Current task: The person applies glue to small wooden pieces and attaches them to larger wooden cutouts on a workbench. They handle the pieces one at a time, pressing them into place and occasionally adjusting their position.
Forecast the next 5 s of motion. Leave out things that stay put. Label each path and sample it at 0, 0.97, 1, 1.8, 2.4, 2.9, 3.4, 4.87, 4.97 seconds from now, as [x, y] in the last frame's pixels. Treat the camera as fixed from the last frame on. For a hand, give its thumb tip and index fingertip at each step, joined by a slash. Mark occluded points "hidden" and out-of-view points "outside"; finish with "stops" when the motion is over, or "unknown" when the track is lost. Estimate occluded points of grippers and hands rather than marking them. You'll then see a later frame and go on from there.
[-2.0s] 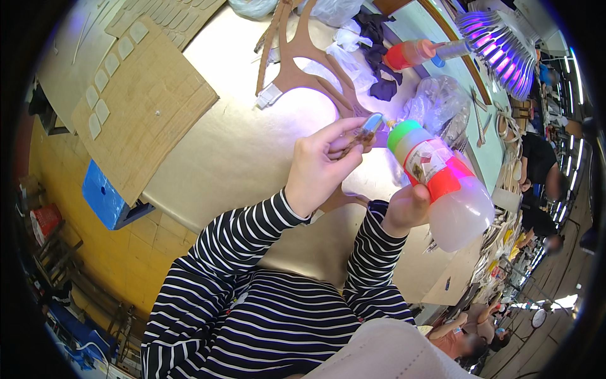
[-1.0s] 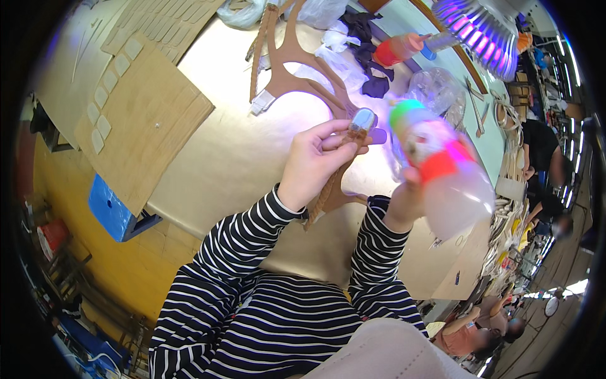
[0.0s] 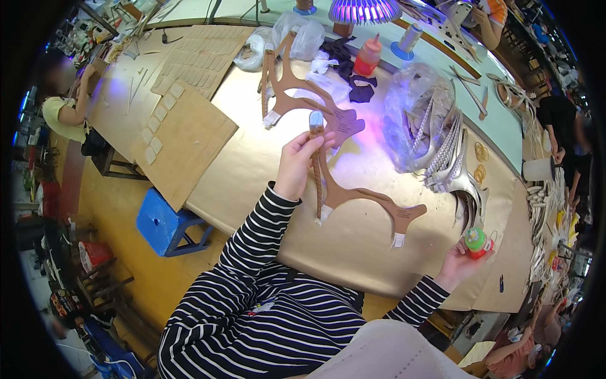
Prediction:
glue bottle with green cap and red label: [477, 244] [471, 242] [471, 243] [471, 241] [473, 239] [473, 242] [466, 241] [487, 288] [481, 273]
brown branched sandal cutout: [352, 193] [292, 139] [289, 136] [279, 128] stops
brown and silver sandal cutout with braided straps: [462, 182] [462, 182] [462, 182] [462, 182] [462, 182] [462, 182] [462, 182] [450, 256] [437, 264]
left hand: [320, 138]/[326, 131] [255, 100]/[266, 91] [252, 95]/[263, 87] [253, 91]/[241, 82] [327, 148]/[329, 131] [309, 159]/[319, 149] [398, 227]/[403, 211] [411, 255]/[431, 250] [396, 271]/[411, 271]
right hand: [492, 249]/[485, 236] [482, 249]/[477, 231] [482, 249]/[477, 231] [482, 249]/[480, 232] [486, 247]/[478, 233] [486, 249]/[484, 235] [480, 251]/[472, 232] [489, 305]/[498, 270] [493, 287]/[485, 253]

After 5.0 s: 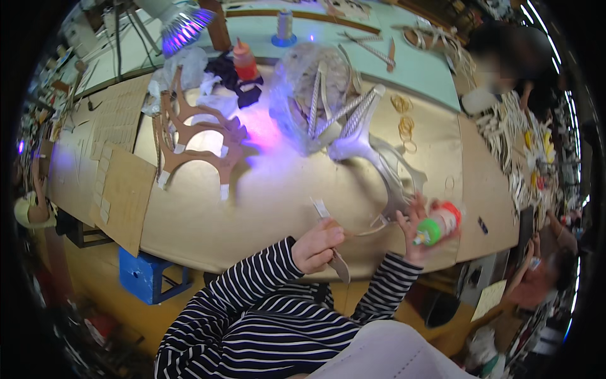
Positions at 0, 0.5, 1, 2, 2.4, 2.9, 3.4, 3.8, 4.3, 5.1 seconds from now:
glue bottle with green cap and red label: [439, 224] [410, 206] [392, 184] [395, 212] [365, 232] [367, 224] [371, 162] [384, 194] [365, 180] [360, 181]
brown and silver sandal cutout with braided straps: [367, 232] [349, 244] [355, 257] [268, 246] [272, 273] [289, 255] [321, 199] [309, 189] [245, 226] [176, 238]
left hand: [329, 250]/[335, 248] [304, 239]/[294, 209] [297, 288]/[301, 282] [265, 193]/[274, 191] [300, 239]/[311, 241] [330, 214]/[337, 186] [300, 144]/[310, 141] [298, 133]/[307, 129] [224, 169]/[239, 157] [224, 226]/[218, 207]
right hand: [461, 233]/[435, 201] [430, 195]/[386, 184] [414, 175]/[384, 168] [431, 208]/[367, 194] [412, 250]/[332, 218] [394, 257]/[340, 189] [402, 150]/[349, 135] [424, 183]/[360, 180] [408, 169]/[338, 165] [399, 175]/[339, 163]

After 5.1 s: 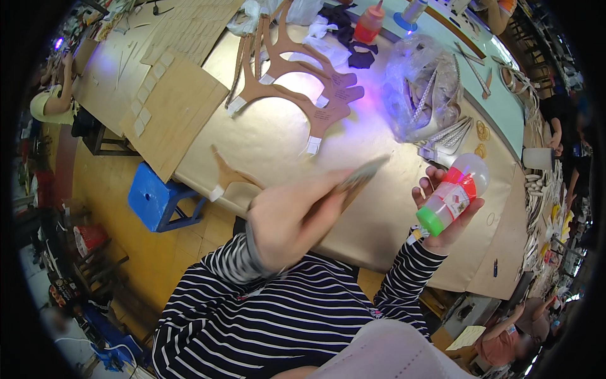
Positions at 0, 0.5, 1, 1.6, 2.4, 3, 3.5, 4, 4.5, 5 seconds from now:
glue bottle with green cap and red label: [454, 194] [453, 213] [423, 208] [410, 203] [403, 211] [403, 210] [425, 213] [443, 200] [414, 182] [402, 178]
brown and silver sandal cutout with braided straps: [260, 187] [297, 182] [294, 176] [296, 169] [296, 163] [297, 163] [301, 170] [307, 172] stops
left hand: [332, 193]/[338, 170] [359, 198]/[371, 193] [359, 176]/[370, 171] [358, 174]/[363, 166] [358, 186]/[362, 173] [359, 189]/[363, 178] [371, 154]/[370, 146] [379, 151]/[379, 148] stops
right hand: [487, 204]/[440, 170] [481, 243]/[441, 192] [442, 247]/[403, 188] [413, 249]/[395, 186] [401, 235]/[385, 202] [406, 215]/[384, 207] [430, 262]/[417, 195] [465, 243]/[441, 179] [441, 199]/[406, 158] [430, 179]/[402, 148]

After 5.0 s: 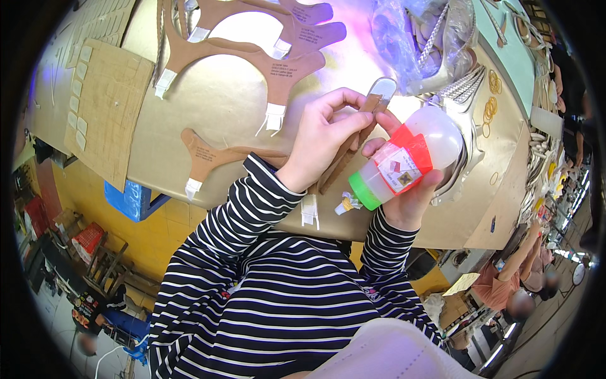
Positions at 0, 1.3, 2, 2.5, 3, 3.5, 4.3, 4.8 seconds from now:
glue bottle with green cap and red label: [405, 159] [421, 197] [422, 205] [419, 194] [416, 167] [422, 166] [417, 168] [450, 187]
brown and silver sandal cutout with braided straps: [273, 155] [281, 158] [282, 162] [281, 159] [276, 155] [277, 156] [276, 156] [287, 160]
left hand: [368, 115]/[368, 110] [368, 183]/[376, 181] [362, 202]/[369, 207] [370, 181]/[375, 176] [365, 106]/[366, 98] [367, 109]/[371, 103] [369, 111]/[369, 104] [375, 116]/[374, 108]
right hand: [447, 175]/[403, 108] [454, 226]/[406, 190] [452, 229]/[396, 214] [460, 217]/[404, 180] [461, 182]/[382, 110] [456, 168]/[400, 108] [460, 178]/[396, 110] [445, 215]/[476, 164]

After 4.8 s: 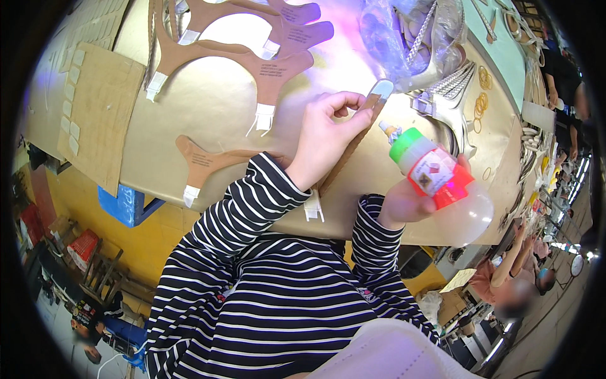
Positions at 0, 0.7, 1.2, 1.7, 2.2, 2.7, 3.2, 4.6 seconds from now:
glue bottle with green cap and red label: [442, 182] [412, 181] [422, 180] [429, 176] [442, 177] [426, 180] [423, 179] [416, 177]
right hand: [438, 210]/[468, 159] [357, 189]/[433, 153] [378, 193]/[436, 149] [386, 187]/[440, 148] [413, 188]/[466, 150] [382, 200]/[443, 151] [375, 199]/[441, 154] [382, 193]/[435, 147]

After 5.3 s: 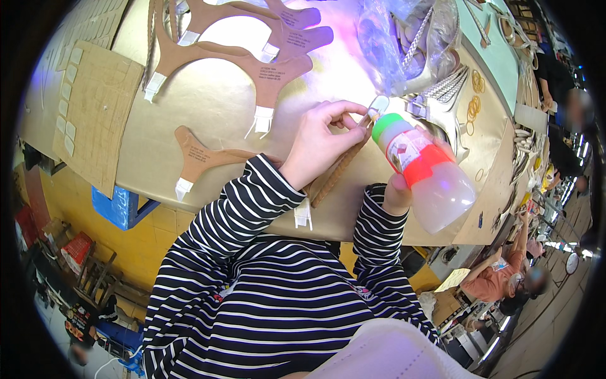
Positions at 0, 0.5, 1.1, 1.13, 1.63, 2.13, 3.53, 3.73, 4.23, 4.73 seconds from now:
glue bottle with green cap and red label: [425, 169] [440, 166] [449, 170] [452, 173] [442, 174] [440, 155] [438, 146] [456, 152] [449, 142] [427, 132]
brown and silver sandal cutout with braided straps: [273, 162] [272, 162] [306, 187] [306, 188] [307, 184] [305, 184] [306, 182] stops
right hand: [388, 183]/[437, 134] [401, 181]/[446, 129] [417, 185]/[457, 136] [423, 190]/[459, 139] [401, 185]/[447, 139] [403, 169]/[449, 127] [409, 149]/[460, 119] [426, 159]/[467, 126] [416, 148]/[466, 122] [388, 131]/[442, 105]

